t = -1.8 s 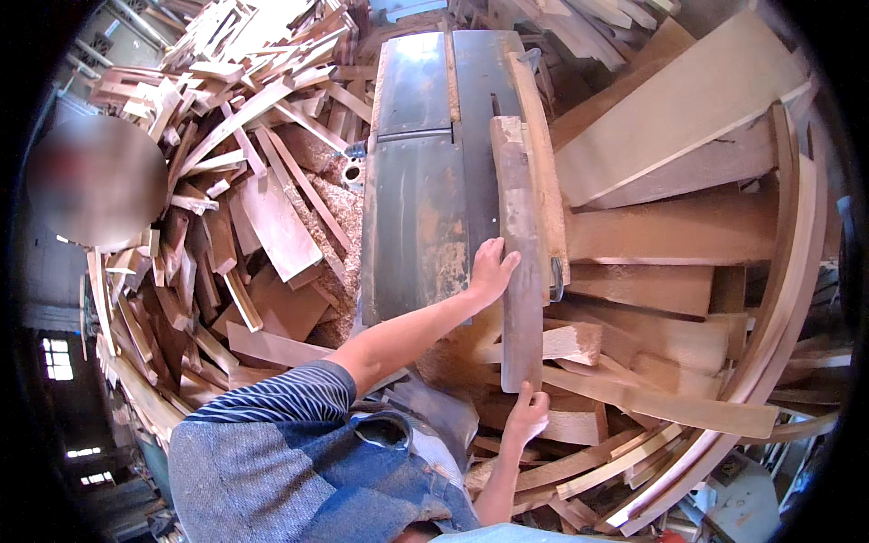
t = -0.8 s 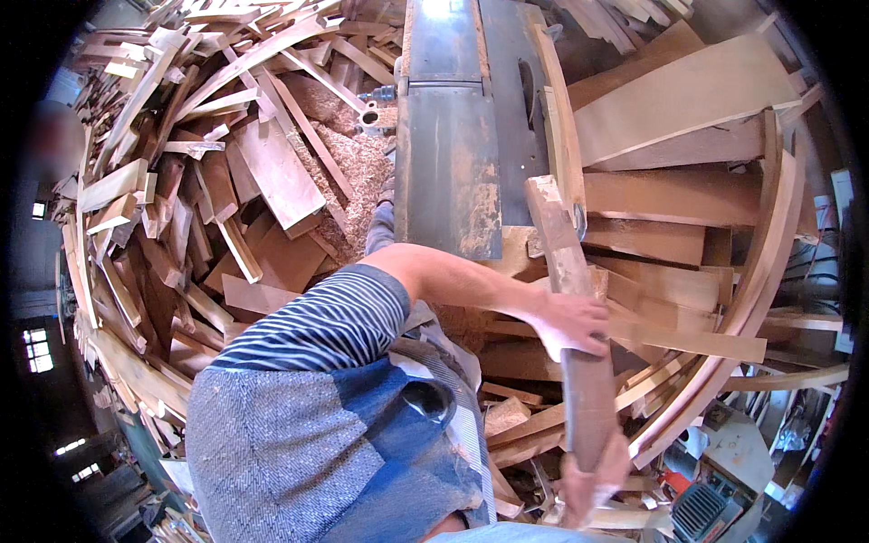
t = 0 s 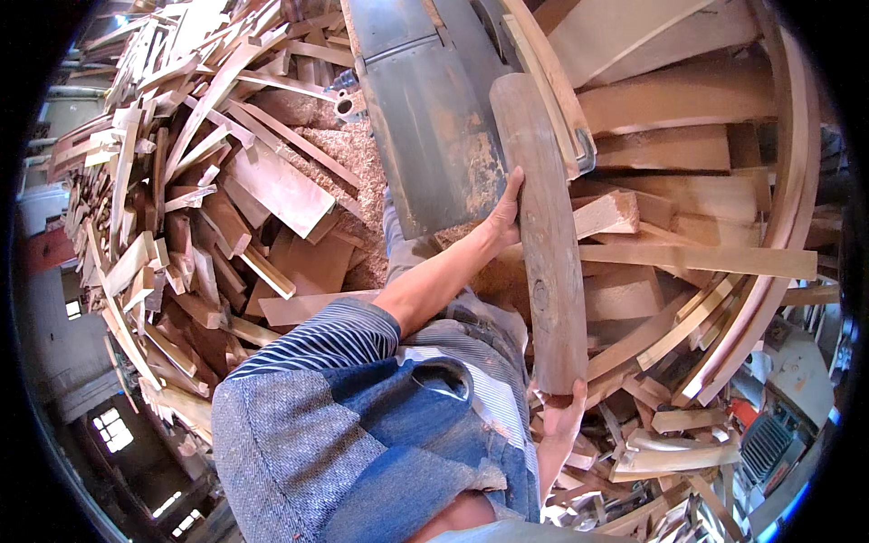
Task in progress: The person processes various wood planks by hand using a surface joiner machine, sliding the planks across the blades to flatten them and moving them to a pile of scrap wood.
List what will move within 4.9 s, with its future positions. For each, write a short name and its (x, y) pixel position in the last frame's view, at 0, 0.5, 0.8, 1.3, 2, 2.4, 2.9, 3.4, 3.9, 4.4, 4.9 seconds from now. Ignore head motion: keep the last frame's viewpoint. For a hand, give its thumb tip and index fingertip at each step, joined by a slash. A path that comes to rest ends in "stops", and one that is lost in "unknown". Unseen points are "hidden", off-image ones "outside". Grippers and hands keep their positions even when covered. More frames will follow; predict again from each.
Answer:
long weathered gray-brown wooden plank: (550, 233) (555, 224) (566, 201) (560, 184) (546, 151) (543, 143) (542, 148) (540, 142) (541, 133) (542, 128) (544, 121)
left hand: (520, 168)/(556, 182) (543, 182)/(533, 173) (562, 169)/(544, 158) (555, 153)/(533, 140) (525, 109)/(509, 102) (527, 104)/(520, 98) (527, 101)/(519, 96) (520, 98)/(499, 92) (529, 93)/(520, 86) (533, 90)/(511, 87) (566, 120)/(521, 105)
right hand: (580, 384)/(569, 362) (591, 340)/(579, 328) (592, 322)/(595, 312) (595, 309)/(593, 300) (578, 267)/(579, 278) (579, 261)/(580, 273) (579, 260)/(579, 271) (576, 254)/(578, 254) (581, 249)/(577, 247) (589, 239)/(580, 237) (593, 232)/(585, 231)

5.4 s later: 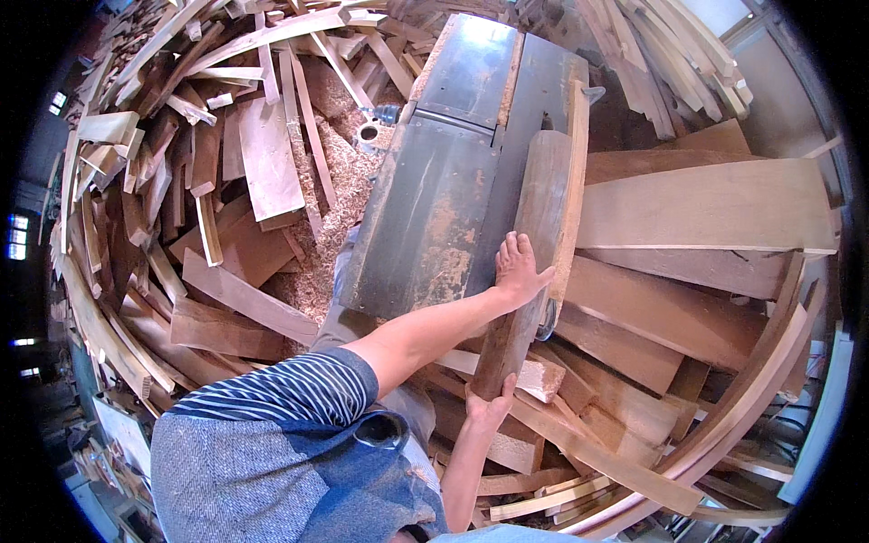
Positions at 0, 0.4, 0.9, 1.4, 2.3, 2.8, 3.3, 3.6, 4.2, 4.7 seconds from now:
long weathered gray-brown wooden plank: (530, 261) (531, 258) (533, 253) (534, 249) (536, 244) (537, 238) (538, 233) (539, 233) (541, 229) (539, 225)
left hand: (550, 270)/(522, 237) (551, 266)/(523, 232) (552, 261)/(523, 226) (553, 256)/(524, 221) (555, 249)/(526, 213) (557, 244)/(527, 209) (557, 238)/(528, 204) unknown
right hand: (513, 376)/(506, 368) (516, 371)/(508, 364) (518, 367)/(511, 360) (520, 362)/(512, 356) (521, 355)/(514, 350) (521, 348)/(516, 345) (523, 344)/(517, 340) (525, 342)/(515, 337) (525, 337)/(516, 332) (527, 329)/(518, 325)

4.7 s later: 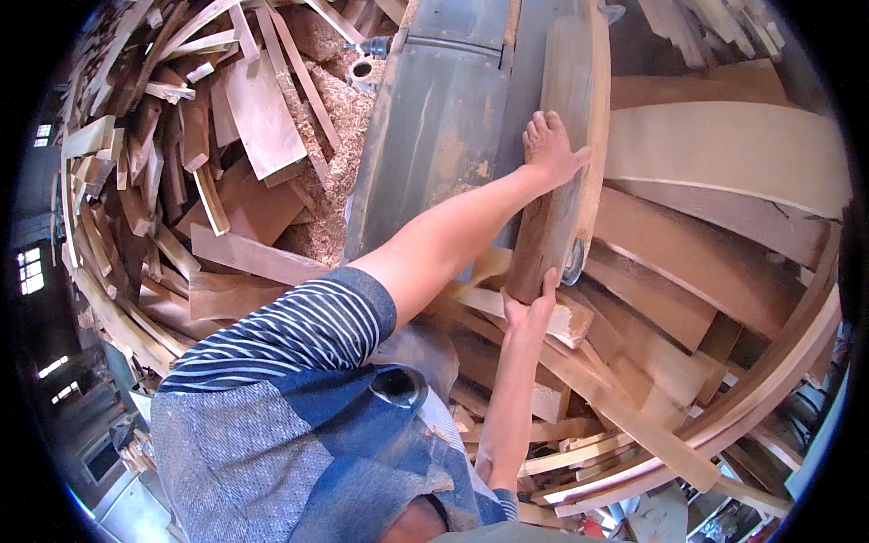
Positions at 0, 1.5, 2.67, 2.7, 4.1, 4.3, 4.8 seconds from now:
long weathered gray-brown wooden plank: (559, 152) (562, 143) (561, 135) (561, 136) (564, 125) (567, 123) (566, 118)
left hand: (584, 152)/(548, 116) (564, 206)/(541, 189) (566, 192)/(545, 177) (566, 192)/(545, 177) (559, 197)/(542, 181) (559, 196)/(544, 181) (562, 192)/(543, 174)
right hand: (552, 269)/(542, 263) (558, 256)/(543, 246) (553, 269)/(536, 286) (553, 268)/(536, 285) (557, 257)/(543, 268) stops

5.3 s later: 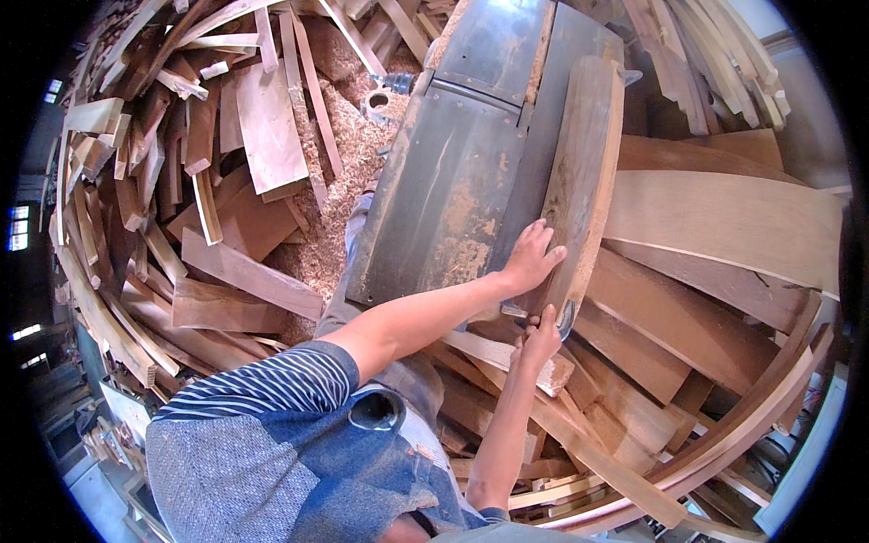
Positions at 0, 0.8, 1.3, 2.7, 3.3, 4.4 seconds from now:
long weathered gray-brown wooden plank: (578, 182) (581, 177) (582, 172) (587, 167) (585, 164) (578, 157)
left hand: (563, 251)/(548, 231) (566, 245)/(550, 223) (568, 241)/(551, 220) (442, 236)/(429, 202) (419, 242)/(401, 203) (552, 218)/(551, 194)
right hand: (555, 306)/(537, 320) (558, 299)/(542, 313) (561, 295)/(544, 310) (567, 282)/(550, 294) (568, 271)/(558, 278) (560, 276)/(543, 290)

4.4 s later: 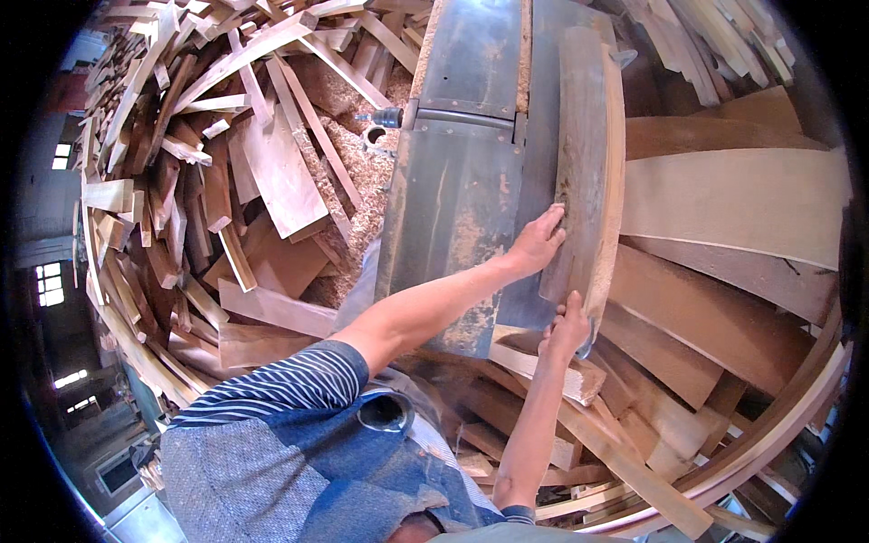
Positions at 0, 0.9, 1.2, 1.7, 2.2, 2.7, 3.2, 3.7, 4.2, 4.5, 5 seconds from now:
long weathered gray-brown wooden plank: (581, 163) (581, 155) (583, 152) (581, 153) (581, 151) (584, 146) (583, 144) stops
left hand: (563, 233)/(560, 207) (525, 266)/(532, 237) (525, 280)/(532, 252) (541, 280)/(552, 250) (543, 277)/(553, 246) (544, 274)/(554, 243) (543, 273)/(554, 243) (544, 268)/(555, 239) (546, 261)/(556, 231) stops
right hand: (578, 292)/(562, 307) (582, 278)/(567, 295) (582, 276)/(568, 293) (583, 273)/(567, 288) (584, 267)/(569, 284) (585, 264)/(571, 282) (585, 265)/(568, 282) (585, 259)/(570, 277) (586, 252)/(570, 269) (587, 249)/(570, 267) (588, 271)/(596, 249)

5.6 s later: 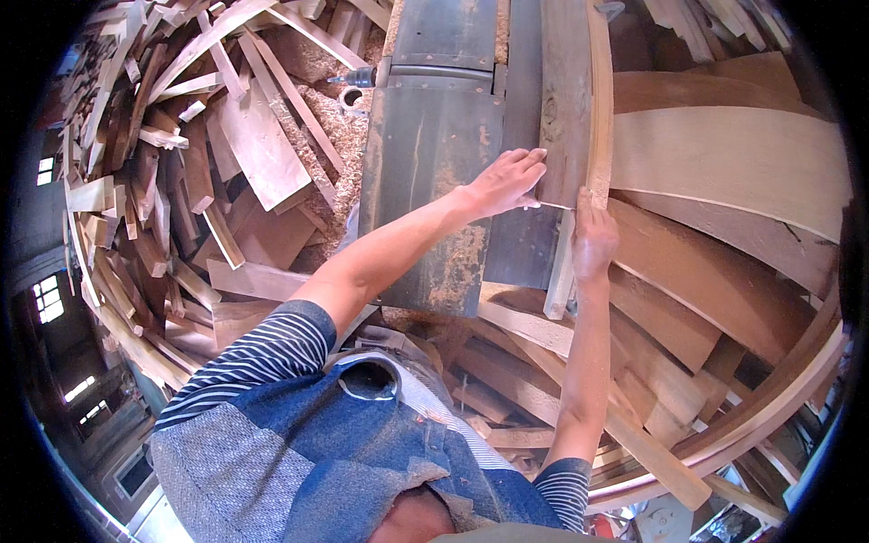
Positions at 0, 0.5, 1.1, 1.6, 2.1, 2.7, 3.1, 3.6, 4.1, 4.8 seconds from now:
long weathered gray-brown wooden plank: (565, 84) (568, 74) (568, 69) (568, 68) (569, 63) (568, 61) (566, 61) (568, 57) (569, 54) (567, 49)
right hand: (584, 218)/(584, 188) (587, 210)/(587, 181) (586, 210)/(587, 179) (586, 205)/(586, 176) (585, 194)/(587, 167) (585, 191)/(586, 165) (584, 189)/(589, 162) (586, 179)/(589, 153) (586, 174)/(589, 148) (587, 172)/(589, 145)

